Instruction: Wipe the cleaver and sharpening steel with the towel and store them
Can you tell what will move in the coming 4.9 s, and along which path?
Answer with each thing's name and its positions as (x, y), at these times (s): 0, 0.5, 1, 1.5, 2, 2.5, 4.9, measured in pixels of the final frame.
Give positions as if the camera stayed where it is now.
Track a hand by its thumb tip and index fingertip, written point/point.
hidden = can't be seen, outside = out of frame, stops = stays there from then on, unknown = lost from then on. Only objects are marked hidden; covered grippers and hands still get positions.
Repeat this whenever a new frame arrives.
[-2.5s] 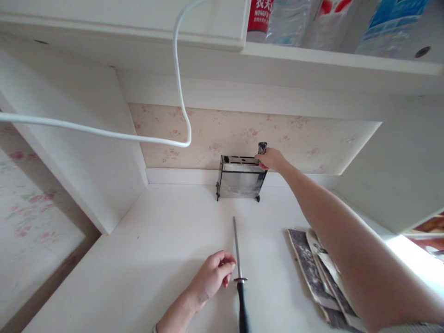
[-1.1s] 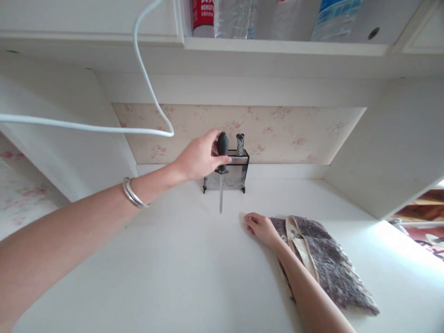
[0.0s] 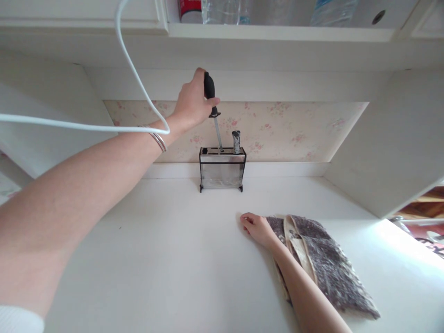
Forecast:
black-handled sharpening steel: (214, 113) (222, 112) (222, 138) (223, 138) (223, 141) (252, 142) (279, 142)
steel cleaver with mottled handle: (237, 145) (237, 145) (237, 145) (237, 145) (237, 145) (265, 145) (292, 145)
black and metal knife rack: (222, 170) (222, 170) (222, 170) (222, 170) (235, 170) (249, 170) (268, 171)
left hand: (220, 102)/(213, 78) (224, 104)/(222, 87) (225, 144)/(221, 134) (224, 143)/(220, 138) unknown

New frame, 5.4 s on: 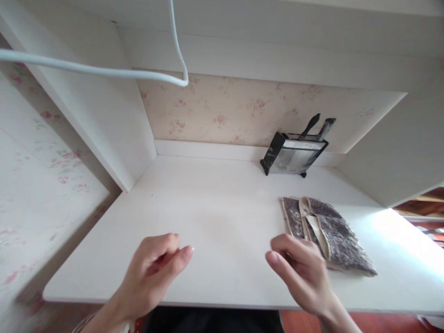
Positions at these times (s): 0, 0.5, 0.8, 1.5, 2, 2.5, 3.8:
left hand: (189, 250)/(168, 271) (200, 238)/(184, 250) (201, 239)/(185, 253) (229, 210)/(220, 224) (229, 213)/(220, 225) stops
right hand: (261, 248)/(268, 262) (244, 224)/(241, 245) (244, 227)/(238, 241) (224, 223)/(222, 236) (224, 222)/(231, 235) (224, 223)/(230, 236) (220, 227)/(228, 239)

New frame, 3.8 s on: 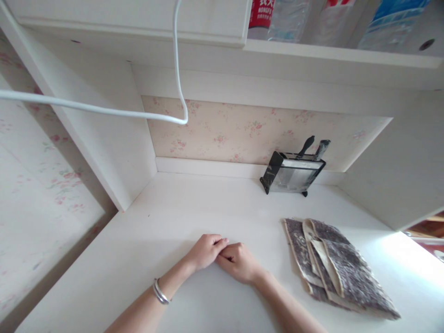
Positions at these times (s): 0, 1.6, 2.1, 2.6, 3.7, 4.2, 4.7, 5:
black-handled sharpening steel: (305, 147) (305, 147) (295, 150) (284, 153) (244, 155) (238, 110) (170, 162) (150, 232)
steel cleaver with mottled handle: (321, 152) (321, 152) (311, 155) (302, 158) (260, 165) stops
black and metal knife rack: (293, 175) (293, 175) (283, 178) (273, 181) (236, 191) stops
left hand: (228, 240)/(218, 251) (227, 232)/(218, 246) (226, 231)/(218, 245) (228, 233)/(219, 247) (254, 155)/(245, 159) (250, 85)/(244, 91) (165, 170)/(163, 162) (143, 254)/(155, 246)
right hand: (219, 255)/(228, 269) (326, 161)/(323, 165) unknown

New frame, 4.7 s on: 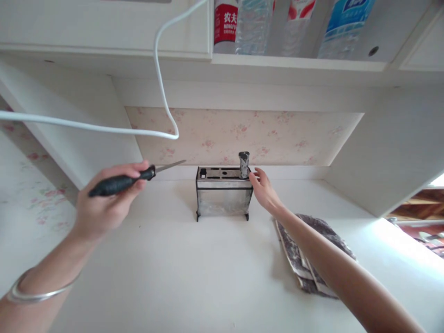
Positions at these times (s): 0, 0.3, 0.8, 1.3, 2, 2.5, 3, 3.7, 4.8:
black-handled sharpening steel: (149, 172) (138, 242) (129, 262) (136, 259) (128, 265) (125, 267) stops
steel cleaver with mottled handle: (243, 167) (243, 167) (242, 161) (219, 193) (160, 252) (156, 253) (157, 252) (156, 257) (156, 257)
black and metal knife rack: (223, 193) (223, 193) (223, 193) (223, 193) (223, 193) (223, 193) (223, 193) (223, 193) (179, 171)
left hand: (144, 181)/(141, 173) (131, 266)/(142, 257) (107, 292)/(127, 279) (121, 287)/(136, 273) (114, 281)/(124, 286) (114, 285)/(121, 277) (116, 277)/(121, 268) (194, 197)/(195, 188) (162, 172)/(161, 163)
right hand: (252, 174)/(253, 168) (239, 165)/(244, 167) (244, 143)/(248, 141) (220, 208)/(224, 190) (157, 292)/(149, 293) (146, 297)/(145, 300) (154, 294)/(150, 300) (251, 203)/(256, 188) (195, 183)/(198, 165)

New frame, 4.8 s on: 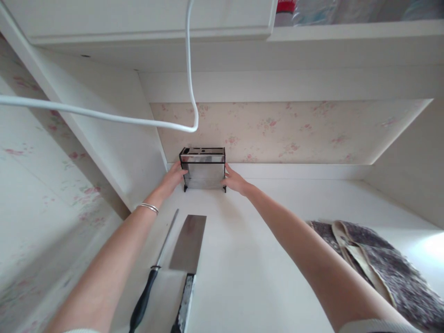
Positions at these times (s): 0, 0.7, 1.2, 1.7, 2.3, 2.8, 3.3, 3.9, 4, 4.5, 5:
gray patterned towel: (371, 268) (309, 257) (273, 251) (229, 263) (230, 262) (230, 262) (228, 263) (224, 264) (225, 263) (224, 264) (220, 262)
left hand: (188, 171)/(186, 162) (152, 218)/(154, 215) (154, 217)/(154, 214) (154, 223)/(154, 219) stops

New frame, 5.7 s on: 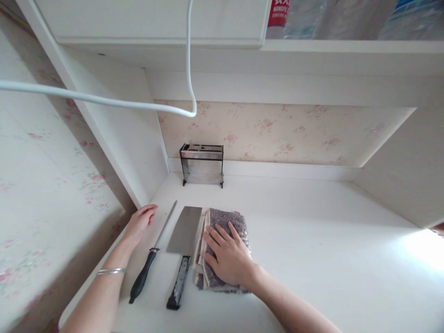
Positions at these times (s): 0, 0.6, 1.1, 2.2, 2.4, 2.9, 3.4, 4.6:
right hand: (206, 253)/(203, 232) (269, 216)/(266, 229) (266, 222)/(264, 228) stops

